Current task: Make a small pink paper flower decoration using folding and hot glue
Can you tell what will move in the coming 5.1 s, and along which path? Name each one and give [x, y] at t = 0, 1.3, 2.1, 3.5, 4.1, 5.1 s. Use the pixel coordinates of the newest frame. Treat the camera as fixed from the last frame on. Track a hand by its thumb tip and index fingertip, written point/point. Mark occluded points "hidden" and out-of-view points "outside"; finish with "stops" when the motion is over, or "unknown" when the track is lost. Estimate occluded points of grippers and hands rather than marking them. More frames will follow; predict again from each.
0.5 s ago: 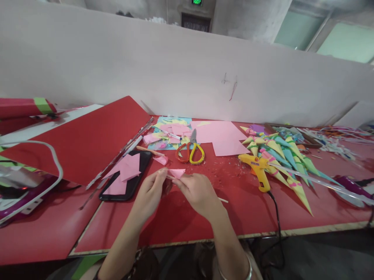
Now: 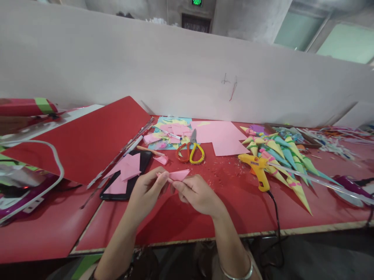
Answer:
small pink paper piece: [178, 175] [172, 183] [173, 181] [169, 183] [165, 177] [168, 175]
thin wooden stick: hidden [197, 195] [196, 187] [194, 190] [197, 184] [196, 186]
left hand: [168, 172]/[164, 190] [166, 172]/[158, 193] [162, 171]/[156, 192] [163, 176]/[158, 194] [161, 169]/[155, 191] [170, 173]/[168, 180]
right hand: [171, 183]/[178, 202] [171, 186]/[168, 186] [172, 182]/[164, 179] [170, 183]/[166, 192] [171, 180]/[171, 181] [172, 180]/[173, 183]

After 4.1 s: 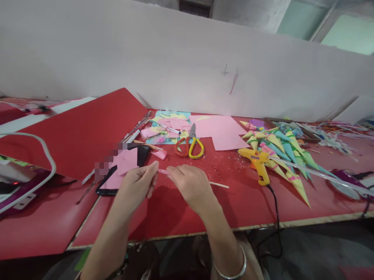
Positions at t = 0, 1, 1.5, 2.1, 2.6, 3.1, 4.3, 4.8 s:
small pink paper piece: [164, 172] [166, 170] [161, 168] [167, 173] [172, 175] [173, 176] [181, 161] [180, 161]
thin wooden stick: [196, 179] [196, 180] [208, 173] [205, 160] [203, 160] [204, 160] [218, 156] [218, 156]
left hand: [159, 164]/[153, 186] [168, 168]/[167, 175] [157, 164]/[157, 166] [164, 168]/[164, 172] [171, 169]/[169, 174] [171, 169]/[170, 174] unknown
right hand: [169, 175]/[169, 176] [171, 175]/[171, 178] [203, 172]/[192, 163] [208, 165]/[202, 163] [207, 164]/[205, 151] [210, 169]/[208, 172] [179, 170]/[178, 165] [179, 169]/[177, 167]

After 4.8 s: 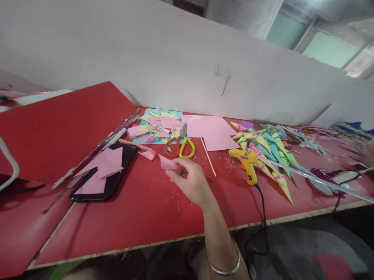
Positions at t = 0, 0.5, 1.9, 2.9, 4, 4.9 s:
small pink paper piece: [168, 163] [166, 163] [165, 170] [164, 169] [166, 169] [172, 178]
right hand: [167, 172]/[166, 169] [168, 170]/[164, 168] [175, 169]/[172, 173] [167, 177]/[170, 164] [176, 172]/[175, 177] [183, 175]/[182, 179]

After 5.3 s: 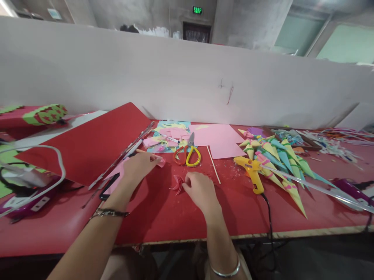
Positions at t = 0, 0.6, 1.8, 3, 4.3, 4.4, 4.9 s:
small pink paper piece: [178, 184] [178, 184] [178, 184] [178, 184] [180, 187] [182, 188] [185, 190]
small pink paper piece: [168, 160] [187, 155] [183, 162] [183, 166] [192, 174] [195, 175] [196, 185]
right hand: [186, 183]/[187, 186] [196, 163]/[198, 169] [188, 173]/[189, 165] [199, 169]/[196, 171] [200, 172]/[198, 174] [203, 173]/[201, 176] [203, 181]/[201, 186]

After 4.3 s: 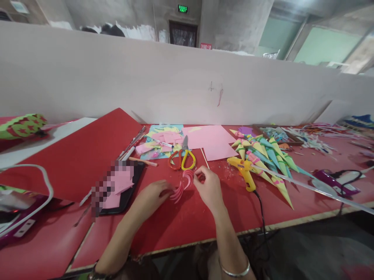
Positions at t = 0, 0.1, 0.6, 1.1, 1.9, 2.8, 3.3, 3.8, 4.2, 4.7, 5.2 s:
small pink paper piece: [177, 193] [179, 194] [182, 196] [185, 194] [181, 185] [182, 166] [175, 165] [178, 166] stops
small pink paper piece: [188, 180] [191, 181] [192, 189] [193, 189] stops
yellow hot glue gun: [244, 169] [244, 169] [244, 169] [244, 169] [244, 169] [243, 163] [217, 145] [209, 158] [207, 160] stops
left hand: [170, 191]/[174, 194] [172, 191]/[176, 195] [174, 194]/[176, 194] [180, 201]/[181, 203] [171, 188]/[172, 194] [173, 166]/[175, 172] [162, 166]/[169, 170] [167, 169]/[175, 170] stops
right hand: [196, 176]/[194, 179] [199, 177]/[197, 180] [199, 184]/[197, 189] [200, 184]/[198, 189] [201, 185]/[197, 184] [245, 171]/[245, 168] [210, 156]/[218, 153] [204, 169]/[208, 164] [205, 170]/[208, 167] [208, 171]/[210, 169] [209, 171]/[211, 169]

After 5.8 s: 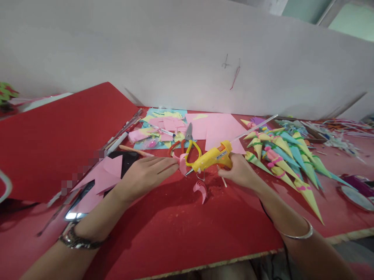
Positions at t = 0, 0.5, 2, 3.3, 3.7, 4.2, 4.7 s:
small pink paper piece: [182, 164] [182, 165] [183, 166] [184, 166] [183, 165] [182, 162] [174, 159]
yellow hot glue gun: [215, 157] [216, 157] [215, 155] [215, 152] [214, 151] [220, 144] [258, 162]
right hand: [219, 169]/[220, 167] [220, 169]/[221, 166] [220, 167]/[220, 164] [221, 165]/[222, 163] [220, 164]/[221, 163] [217, 156]/[223, 154] [258, 172]/[255, 165]

